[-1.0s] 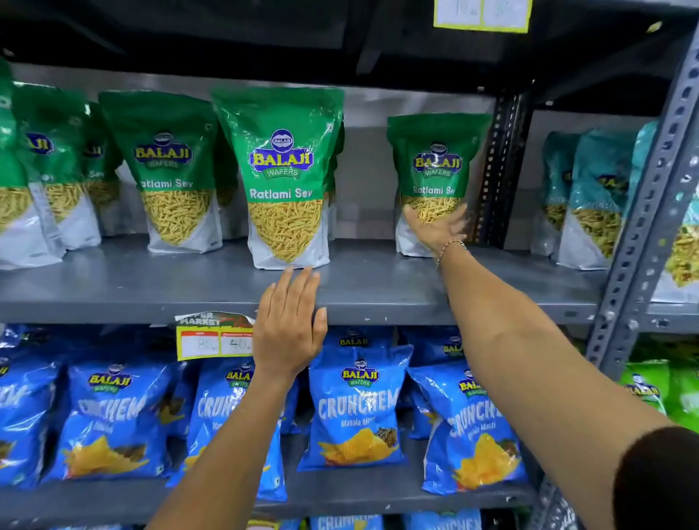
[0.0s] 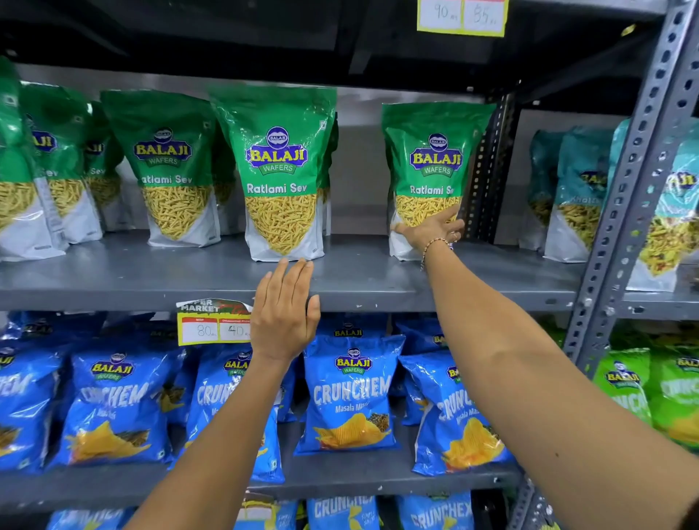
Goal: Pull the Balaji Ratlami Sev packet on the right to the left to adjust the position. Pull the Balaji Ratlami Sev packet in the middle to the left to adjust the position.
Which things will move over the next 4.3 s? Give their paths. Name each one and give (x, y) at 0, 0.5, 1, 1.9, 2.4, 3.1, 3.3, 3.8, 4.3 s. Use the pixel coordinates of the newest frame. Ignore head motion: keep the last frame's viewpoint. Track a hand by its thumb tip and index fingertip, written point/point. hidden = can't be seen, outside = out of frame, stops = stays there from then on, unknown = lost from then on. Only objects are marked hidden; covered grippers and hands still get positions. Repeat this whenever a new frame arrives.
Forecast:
green Balaji Ratlami Sev packet: (433, 180) (444, 179) (451, 179) stops
green Balaji Ratlami Sev packet: (280, 173) (280, 173) (280, 173) (280, 173) (278, 173) (272, 172) (268, 170) (262, 170) (248, 170)
left hand: (310, 288)/(302, 259) (310, 289)/(301, 262) (312, 290)/(300, 265) (174, 286)/(164, 266) (153, 285)/(152, 263) (153, 288)/(153, 266) (151, 288)/(153, 267) (153, 292)/(152, 269) (56, 286)/(58, 270)
right hand: (392, 225)/(460, 211) (402, 234)/(476, 215) (406, 240)/(488, 219) (361, 190)/(406, 167) (233, 216)/(320, 202) (235, 235)/(312, 206) (230, 238)/(311, 206) (219, 244)/(308, 210) (200, 227)/(279, 202)

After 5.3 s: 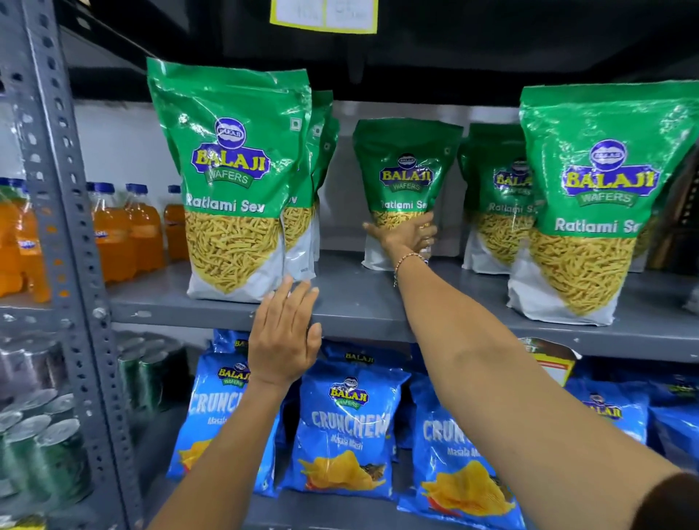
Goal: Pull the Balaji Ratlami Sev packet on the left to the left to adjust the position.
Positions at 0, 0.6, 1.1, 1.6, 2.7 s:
right hand: (363, 222)/(433, 219) (370, 237)/(443, 223) (369, 242)/(449, 225) (367, 257)/(460, 233) (392, 277)/(417, 241)

